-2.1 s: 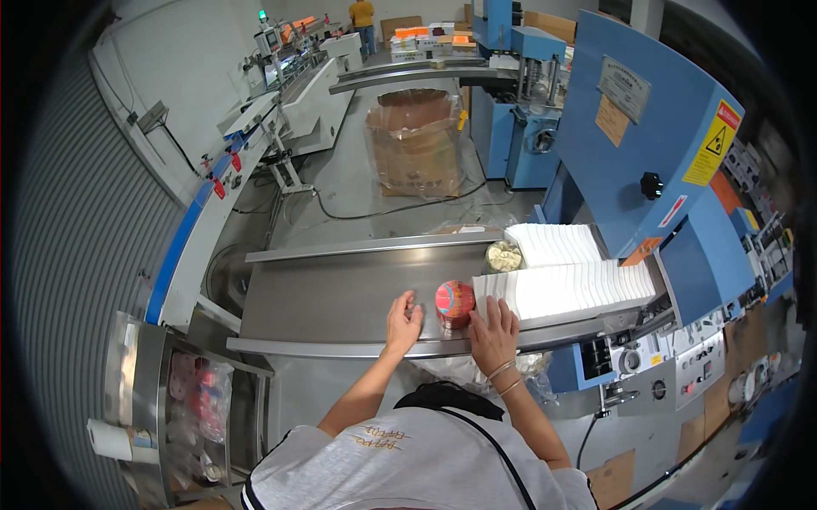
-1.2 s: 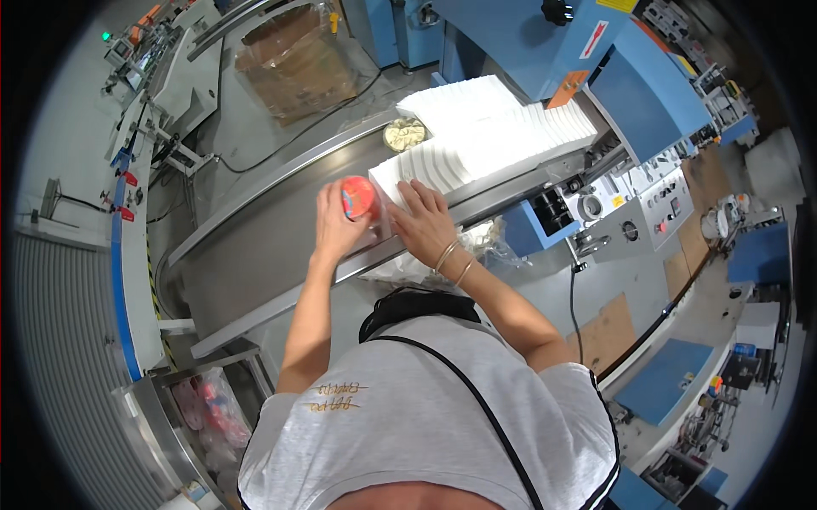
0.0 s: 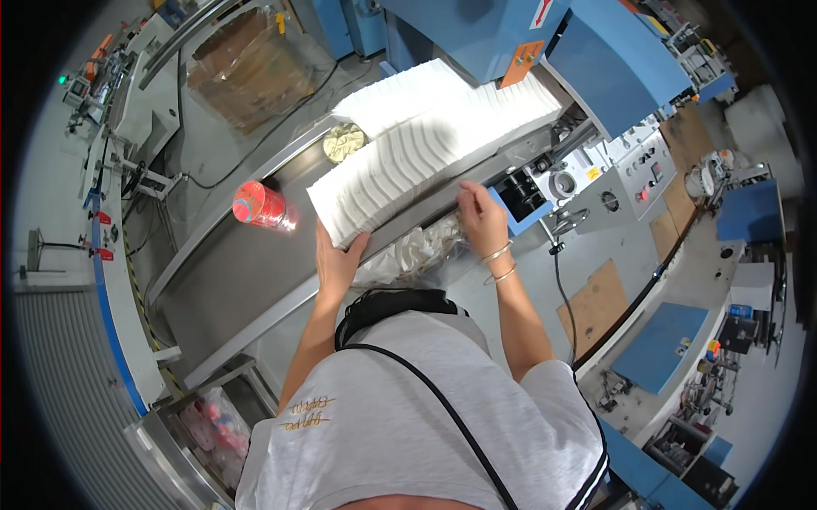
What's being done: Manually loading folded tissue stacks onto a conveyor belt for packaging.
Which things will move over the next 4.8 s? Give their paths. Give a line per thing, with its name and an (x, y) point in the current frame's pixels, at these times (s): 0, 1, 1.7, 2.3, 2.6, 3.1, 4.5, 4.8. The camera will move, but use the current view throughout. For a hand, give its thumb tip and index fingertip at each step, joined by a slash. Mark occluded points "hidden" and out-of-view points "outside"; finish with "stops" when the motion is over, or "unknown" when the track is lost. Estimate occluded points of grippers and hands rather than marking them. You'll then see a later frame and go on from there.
red can: (259, 205) (259, 205) (259, 205) (259, 205) (259, 205) (259, 205) (312, 193) (365, 190)
long row of folded white tissues: (402, 168) (405, 165) (388, 169) (388, 165) (388, 165) (365, 182) (169, 294) (201, 277)
left hand: (365, 235)/(327, 207) (362, 235)/(315, 210) (361, 235)/(314, 211) (360, 235)/(313, 211) (340, 226)/(319, 207) (330, 222)/(325, 213) (200, 278)/(208, 269) (223, 266)/(226, 251)
right hand: (463, 195)/(464, 188) (505, 145)/(520, 124) (505, 147)/(510, 129) (501, 144)/(505, 133) (482, 135)/(496, 136) (446, 158)/(460, 137) (252, 221)/(306, 182) (295, 213)/(355, 182)

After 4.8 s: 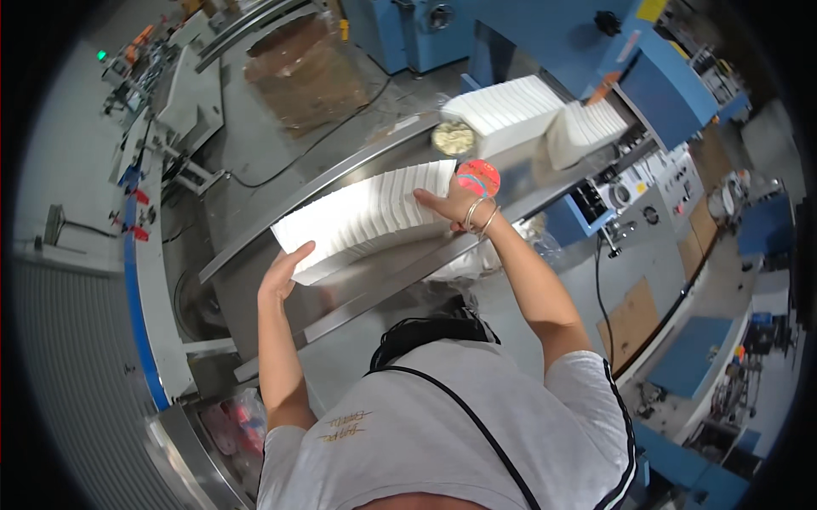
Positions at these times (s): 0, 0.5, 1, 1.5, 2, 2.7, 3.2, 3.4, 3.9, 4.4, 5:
red can: (477, 181) (540, 150) (543, 152) (543, 152) hidden hidden hidden hidden hidden hidden hidden
long row of folded white tissues: (368, 217) (437, 199) (404, 219) (347, 230) (223, 410) (222, 462) (220, 459) (221, 454) (222, 478) stops
left hand: (311, 245)/(308, 234) (395, 232)/(377, 217) (337, 235)/(338, 242) (306, 279)/(293, 255) (227, 465)/(222, 450) (214, 494)/(228, 492) (187, 449)/(200, 436) (177, 435)/(191, 419) (178, 441)/(184, 428) (182, 433)/(174, 445) (186, 442)/(178, 446)
right hand: (414, 193)/(459, 176) (493, 176)/(521, 164) (480, 187)/(475, 173) (407, 213)/(400, 183) (208, 402)/(191, 362) (177, 459)/(186, 449) (206, 496)/(205, 496) (223, 503)/(228, 506) (169, 443)/(167, 451) (181, 430)/(176, 436) (182, 426)/(180, 429)

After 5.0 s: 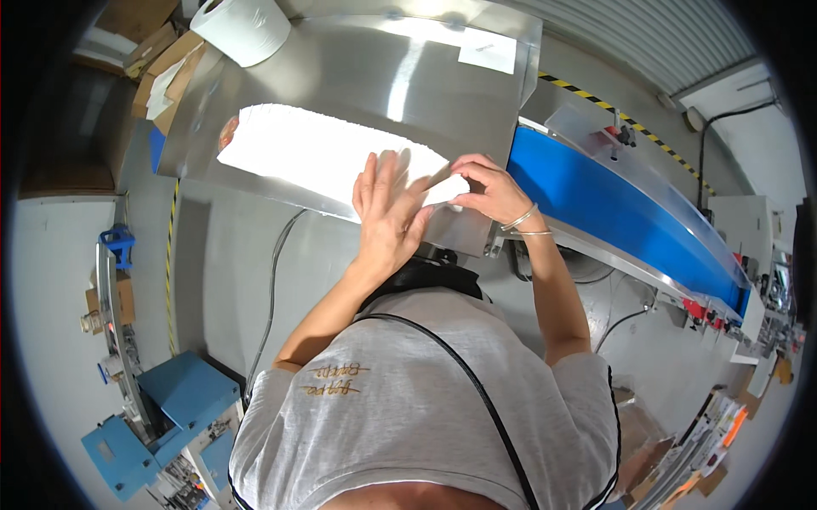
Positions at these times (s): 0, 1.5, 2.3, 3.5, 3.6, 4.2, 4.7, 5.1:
long row of folded white tissues: (334, 156) (297, 142) stops
small white tissue stack: (444, 189) (689, 256) (689, 256) hidden hidden hidden hidden hidden
small white tissue stack: hidden (430, 184) (706, 275) (706, 275) (706, 275) (706, 275) hidden hidden
small white tissue stack: hidden hidden (423, 175) (657, 238) stops
small white tissue stack: hidden hidden hidden (457, 166) (480, 163) (670, 246) stops
small white tissue stack: hidden hidden hidden hidden hidden (324, 159) (705, 275) (705, 275)
left hand: (418, 206)/(423, 179) (392, 193)/(404, 175) (380, 193)/(395, 174) (362, 176)/(364, 153) (361, 176)/(365, 154) (365, 176)/(360, 149) (351, 172)/(358, 156) (342, 169)/(339, 143)
right hand: (456, 195)/(457, 173) (463, 194)/(465, 155) (446, 193)/(446, 150) (503, 159)/(507, 160) (520, 159)/(526, 161) (414, 176)/(421, 156) (523, 162)/(542, 134) (422, 156)/(428, 145)

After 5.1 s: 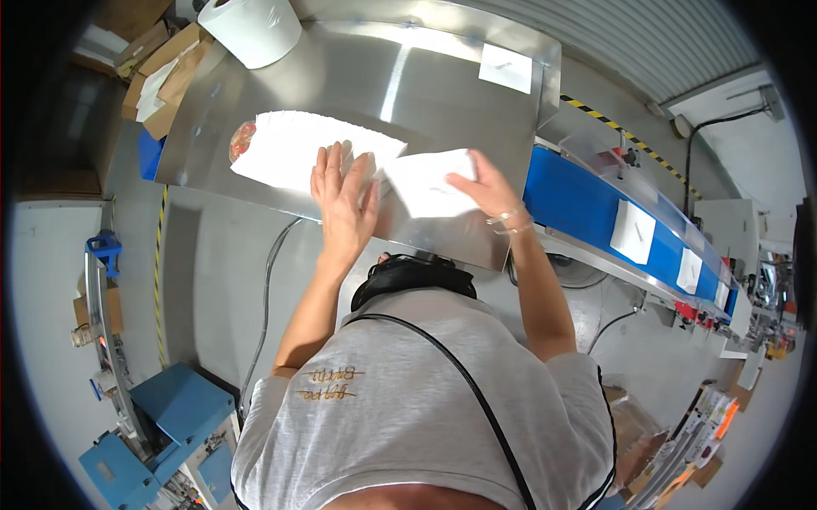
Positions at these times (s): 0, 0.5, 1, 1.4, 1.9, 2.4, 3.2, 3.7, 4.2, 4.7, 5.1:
small white tissue stack: (431, 182) (675, 273) (675, 273) (675, 273) (675, 273) (675, 273) (675, 273) hidden hidden hidden hidden
small white tissue stack: hidden (391, 176) (504, 177) (641, 238) (641, 238) (641, 238) (641, 238) (641, 238) (641, 238) hidden hidden
small white tissue stack: hidden hidden hidden (330, 177) (511, 176) (675, 270) (675, 270) (675, 270) (675, 270) (675, 270) hidden
small white tissue stack: hidden hidden hidden hidden hidden (308, 169) (579, 200) (646, 250) stops
small white tissue stack: hidden hidden hidden hidden hidden hidden hidden (360, 167) (669, 268) stops
small white tissue stack: hidden hidden hidden hidden hidden hidden hidden hidden hidden (335, 156) (564, 189)
left hand: (370, 185)/(368, 158) (368, 187)/(377, 170) (354, 180)/(359, 157) (356, 183)/(368, 166) (342, 171)/(346, 148) (348, 182)/(360, 165) (332, 170)/(338, 151) (325, 162)/(317, 134) (324, 165)/(331, 146) (318, 155)/(307, 130) (314, 160)/(318, 139)
right hand: (448, 174)/(450, 161) (486, 183)/(498, 146) (525, 171)/(531, 171) (452, 185)/(455, 143) (541, 174)/(542, 175) (404, 179)/(399, 142) (538, 169)/(570, 151) (409, 157)/(412, 145) (517, 169)/(540, 144) (404, 158)/(408, 143) (574, 180)/(607, 178)

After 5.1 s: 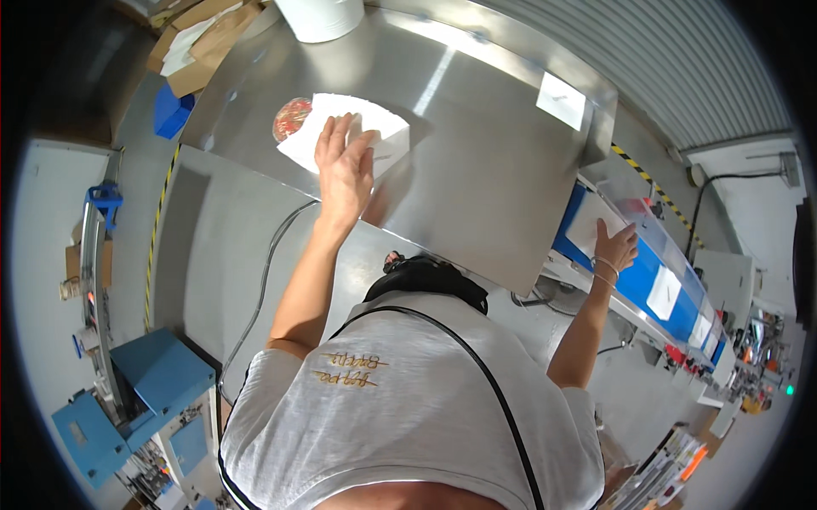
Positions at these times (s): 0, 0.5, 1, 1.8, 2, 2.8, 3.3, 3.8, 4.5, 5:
small white tissue stack: (595, 227) (662, 290) (662, 290) (662, 290) (662, 290) hidden hidden hidden hidden hidden
small white tissue stack: hidden (412, 158) (590, 223) (670, 291) (670, 291) (670, 291) (670, 291) hidden hidden hidden
small white tissue stack: hidden hidden hidden (475, 185) (556, 206) (695, 317) (695, 317) (695, 317) (695, 317) hidden
small white tissue stack: hidden hidden hidden hidden hidden (373, 150) (588, 226) (723, 354) stops
small white tissue stack: hidden hidden hidden hidden hidden hidden hidden (310, 122) (582, 229) (719, 353)
small white tissue stack: hidden hidden hidden hidden hidden hidden hidden (321, 112) (427, 152) (607, 250)
left hand: (364, 154)/(373, 134) (384, 156)/(372, 123) (348, 146)/(357, 128) (335, 139)/(337, 117) (337, 139)/(342, 120) (344, 146)/(322, 118) (323, 132)/(329, 115) (328, 147)/(333, 131) (384, 148)/(383, 135) (539, 222)/(544, 211)
right hand: (599, 217)/(630, 220) (412, 159)/(413, 132) (605, 218)/(624, 218) (479, 168)/(482, 163) (577, 213)/(577, 200) (390, 150)/(395, 120) (594, 228)/(614, 224) (390, 151)/(383, 115) (579, 211)/(585, 215) (558, 260)/(593, 212)

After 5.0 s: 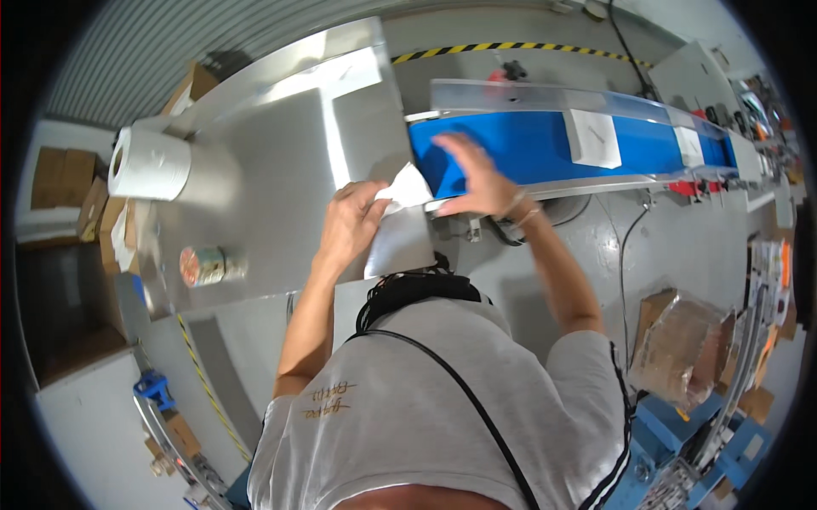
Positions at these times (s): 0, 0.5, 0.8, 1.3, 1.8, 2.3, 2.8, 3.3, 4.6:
small white tissue stack: (406, 189) (530, 146) (590, 138) (652, 156) (652, 156) hidden hidden hidden hidden
right hand: (443, 210)/(438, 140) (530, 130)/(532, 133) (600, 139)/(621, 139) (432, 338)/(436, 342) (428, 374)/(425, 371) (358, 420)/(360, 420) (365, 431)/(367, 429) (416, 487)/(412, 484) outside

